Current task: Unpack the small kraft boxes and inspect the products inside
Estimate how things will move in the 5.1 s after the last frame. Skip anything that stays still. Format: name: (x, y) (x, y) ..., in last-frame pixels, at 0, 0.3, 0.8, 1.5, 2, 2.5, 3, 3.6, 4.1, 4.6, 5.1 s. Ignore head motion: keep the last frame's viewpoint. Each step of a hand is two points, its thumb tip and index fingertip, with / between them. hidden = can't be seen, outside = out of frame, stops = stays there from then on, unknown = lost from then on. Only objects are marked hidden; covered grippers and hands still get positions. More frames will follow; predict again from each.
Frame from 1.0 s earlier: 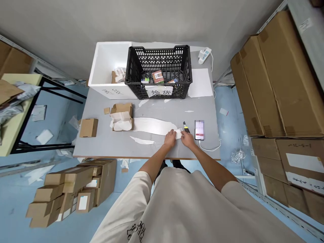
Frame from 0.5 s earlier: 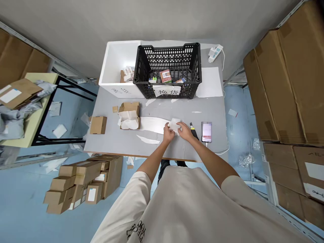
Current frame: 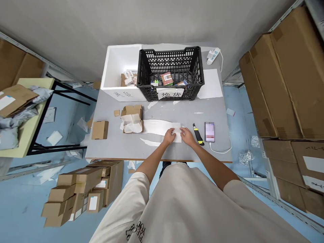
left hand: (175, 134)/(174, 129) (174, 139)/(174, 127) (174, 140)/(174, 128) (179, 141)/(178, 136) (170, 137)/(171, 136) (169, 139)/(172, 137) (172, 135)/(173, 134) (169, 145)/(173, 134) (169, 144)/(172, 134) (174, 132)/(172, 127) (174, 133)/(174, 129)
right hand: (182, 133)/(180, 129) (178, 137)/(178, 132) (179, 138)/(178, 132) (191, 139)/(188, 137) (182, 142)/(180, 134) (181, 141)/(179, 134) (181, 139)/(181, 132) (177, 139)/(180, 134) (177, 141)/(180, 132) (178, 139)/(180, 124) (179, 142)/(181, 125)

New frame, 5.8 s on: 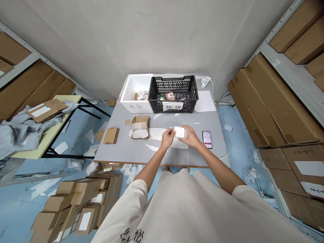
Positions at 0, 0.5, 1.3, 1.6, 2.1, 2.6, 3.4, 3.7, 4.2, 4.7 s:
small clear product case with pink contents: (179, 132) (180, 132) (179, 132) (174, 132) (157, 124) (147, 104) (140, 98) stops
left hand: (174, 132)/(174, 130) (178, 132)/(179, 131) (180, 136)/(179, 125) (173, 135)/(169, 124) (145, 124)/(143, 114) (129, 104)/(129, 98) (150, 121)/(153, 117) (167, 134)/(170, 131) (175, 143)/(176, 136) (173, 139)/(175, 138)
right hand: (180, 139)/(181, 126) (177, 138)/(178, 126) (181, 136)/(182, 123) (176, 135)/(175, 123) (148, 124)/(147, 115) (134, 102)/(135, 98) (158, 120)/(156, 118) (176, 134)/(176, 131) (181, 144)/(184, 137) (179, 139)/(177, 139)

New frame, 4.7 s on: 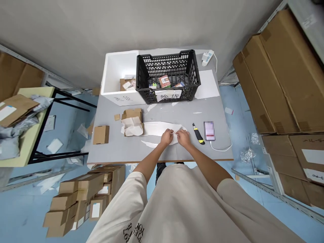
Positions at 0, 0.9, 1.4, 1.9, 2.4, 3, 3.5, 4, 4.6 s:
white tissue wrapping sheet: (175, 136) (140, 128) (141, 128) (138, 128) (117, 139) (71, 158) hidden hidden hidden
open kraft box with crumpled tissue: (132, 122) (131, 121) (132, 121) (130, 122) (102, 137) (45, 165) hidden hidden hidden
small kraft mailer box: (101, 134) (101, 134) (101, 134) (101, 134) (101, 134) (101, 134) (101, 134) (105, 135) (128, 133)
left hand: (172, 135)/(174, 133) (125, 132)/(127, 128) (125, 133)/(126, 132) (128, 139)/(124, 136) (104, 156)/(99, 153) (51, 180)/(37, 182) (68, 165)/(64, 162) (92, 152)/(90, 147) (114, 149)/(113, 143)
right hand: (179, 135)/(176, 134) (132, 132)/(131, 131) (134, 132)/(136, 130) (133, 137)/(134, 133) (112, 151)/(112, 146) (61, 171)/(59, 165) (85, 147)/(85, 142) (98, 137)/(98, 130) (123, 139)/(127, 134)

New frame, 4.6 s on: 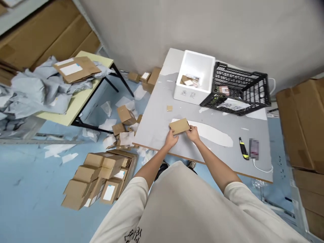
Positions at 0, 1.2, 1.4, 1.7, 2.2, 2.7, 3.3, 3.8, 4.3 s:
small kraft mailer box: (179, 126) (227, 141) (229, 141) (227, 141) (227, 141) (224, 140) (222, 139) (219, 143) (225, 141)
left hand: (178, 137)/(176, 131) (232, 149)/(229, 142) (234, 146)/(230, 137) (230, 146)/(226, 137) (229, 146)/(225, 136) (226, 147)/(221, 139) (228, 142)/(222, 131) (221, 142)/(217, 136) (229, 147)/(226, 138)
right hand: (187, 130)/(188, 127) (245, 150)/(245, 144) (249, 146)/(249, 141) (246, 149)/(246, 142) (245, 149)/(244, 142) (243, 147)/(242, 140) (239, 147)/(237, 143) (239, 145)/(237, 142) (241, 149)/(240, 143)

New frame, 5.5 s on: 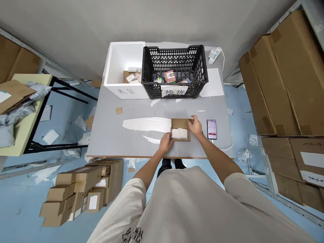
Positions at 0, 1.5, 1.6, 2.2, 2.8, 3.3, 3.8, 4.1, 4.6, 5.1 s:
small kraft mailer box: (181, 131) (172, 124) stops
white tissue-wrapped packet: (183, 134) hidden hidden (196, 127) (193, 130) stops
white tissue-wrapped packet: (175, 134) (175, 134) (175, 134) (175, 134) (175, 134) (171, 132) (171, 132) (170, 133) (199, 129) (201, 130)
left hand: (172, 140)/(173, 134) (166, 139)/(169, 128) stops
right hand: (189, 121)/(191, 117) (174, 133)/(171, 134) (175, 133)/(172, 134) (196, 129)/(199, 128) (188, 131)/(188, 128) (173, 133)/(176, 130) (172, 133)/(173, 131) (172, 132)/(173, 131) (202, 129)/(202, 130) (206, 130)/(207, 128)

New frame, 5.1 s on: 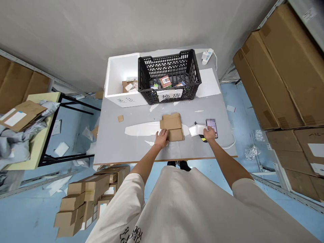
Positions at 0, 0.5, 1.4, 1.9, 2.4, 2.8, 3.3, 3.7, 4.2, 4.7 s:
small kraft mailer box: (172, 127) (172, 127) (144, 127) (128, 128) stops
white tissue-wrapped packet: (201, 130) (201, 129) (201, 129) (201, 129) (201, 129) (201, 129) (197, 129) (195, 130) (188, 127) (171, 136)
left hand: (167, 141)/(169, 130) (168, 143)/(168, 134) (138, 146)/(137, 140) (123, 147)/(122, 142) (132, 143)/(132, 136) (163, 137)/(165, 131) (194, 137)/(195, 130) (196, 138)/(195, 130) (185, 131)/(183, 124) (166, 137)/(165, 132)
right hand: (206, 129)/(206, 127) (188, 134)/(186, 132) (149, 138)/(147, 137) (131, 139)/(130, 137) (145, 135)/(144, 132) (179, 132)/(177, 129) (203, 134)/(201, 129) (203, 133)/(201, 129) (195, 125)/(192, 123) (174, 134)/(173, 132)

